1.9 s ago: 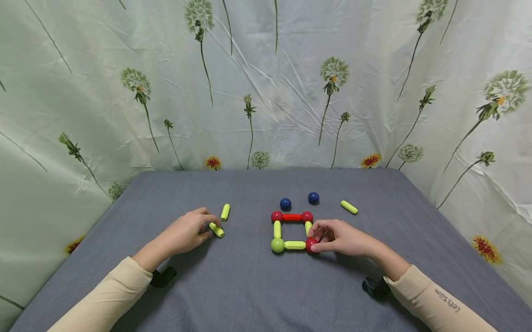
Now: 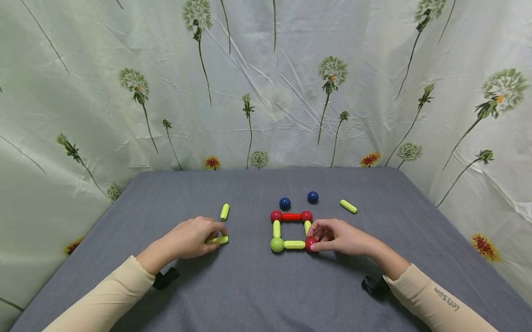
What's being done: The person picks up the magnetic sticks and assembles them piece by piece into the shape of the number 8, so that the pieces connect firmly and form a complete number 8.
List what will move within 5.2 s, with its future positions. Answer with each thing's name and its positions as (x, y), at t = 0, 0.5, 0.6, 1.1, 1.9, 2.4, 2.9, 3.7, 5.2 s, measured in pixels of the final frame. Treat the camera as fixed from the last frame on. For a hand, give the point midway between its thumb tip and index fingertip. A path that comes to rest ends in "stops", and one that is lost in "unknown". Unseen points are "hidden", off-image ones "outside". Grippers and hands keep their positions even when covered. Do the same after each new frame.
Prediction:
yellow-green magnetic stick: (219, 241) (230, 247) (233, 249) (253, 259) (275, 264) stops
left hand: (219, 245) (227, 250) (232, 251) (253, 259) (272, 266) (276, 263) (276, 263) (271, 256) (277, 246)

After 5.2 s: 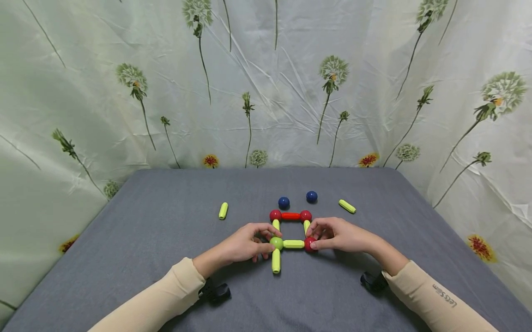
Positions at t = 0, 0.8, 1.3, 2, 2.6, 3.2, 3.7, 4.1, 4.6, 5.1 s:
blue magnetic ball: (312, 197) (312, 197) (312, 197) (312, 196) (311, 197) (312, 198) (319, 200) (318, 204) (312, 216) (302, 234)
right hand: (308, 243) (317, 206) (314, 197) (311, 196) (310, 197) (310, 198) (318, 201) (318, 206) (311, 220) (301, 238)

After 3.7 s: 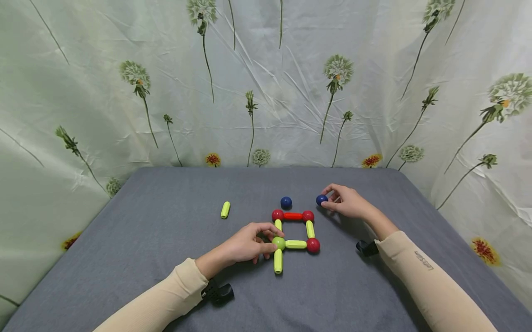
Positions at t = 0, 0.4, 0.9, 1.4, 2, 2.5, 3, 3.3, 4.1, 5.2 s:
blue magnetic ball: (322, 200) (321, 205) (315, 217) (305, 235) (292, 261) (285, 275) (280, 282) stops
right hand: (320, 201) (320, 207) (314, 220) (304, 238) (289, 265) (281, 280) (277, 287) stops

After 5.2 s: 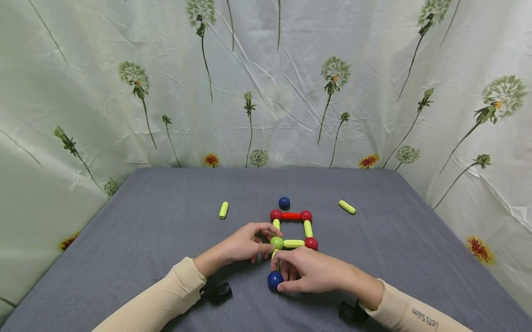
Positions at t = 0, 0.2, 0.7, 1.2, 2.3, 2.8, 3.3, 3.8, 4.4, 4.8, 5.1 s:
left hand: (276, 246) (275, 248) (274, 259) (275, 259) (276, 260) (278, 259) (277, 259) (277, 259) (274, 260) (280, 276) (282, 284)
right hand: (273, 284) (274, 284) (276, 284) (276, 284) (278, 287) (279, 287) (278, 283) (278, 282) (291, 267) (318, 237) (337, 220)

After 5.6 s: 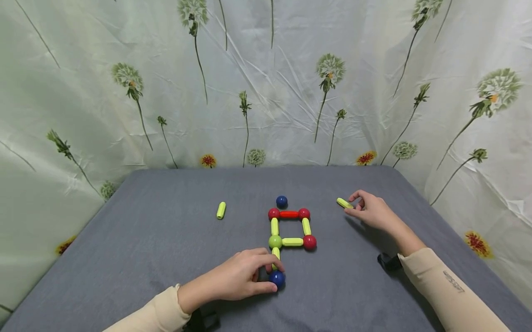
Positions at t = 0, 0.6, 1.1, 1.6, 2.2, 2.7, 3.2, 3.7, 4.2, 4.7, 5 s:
yellow-green magnetic stick: (345, 204) (345, 204) (344, 205) (343, 209) (326, 228) (308, 259) (295, 277) (294, 282) (294, 279) stops
right hand: (346, 207) (347, 208) (348, 210) (346, 214) (332, 235) (313, 264) (301, 282) (298, 288) (297, 288) (297, 284) (299, 272)

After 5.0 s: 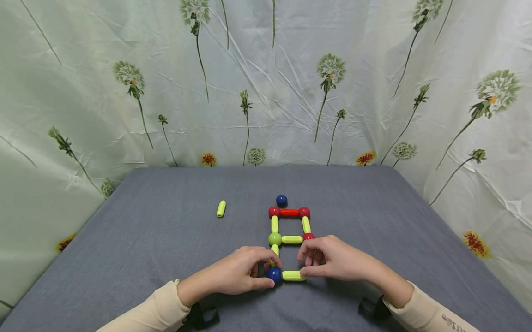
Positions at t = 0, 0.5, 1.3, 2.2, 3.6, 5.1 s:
blue magnetic ball: (282, 200) (282, 200) (282, 200) (281, 200) (296, 197) (322, 244)
right hand: (298, 271) (299, 236) (290, 201) (279, 200) (291, 199) (319, 247)

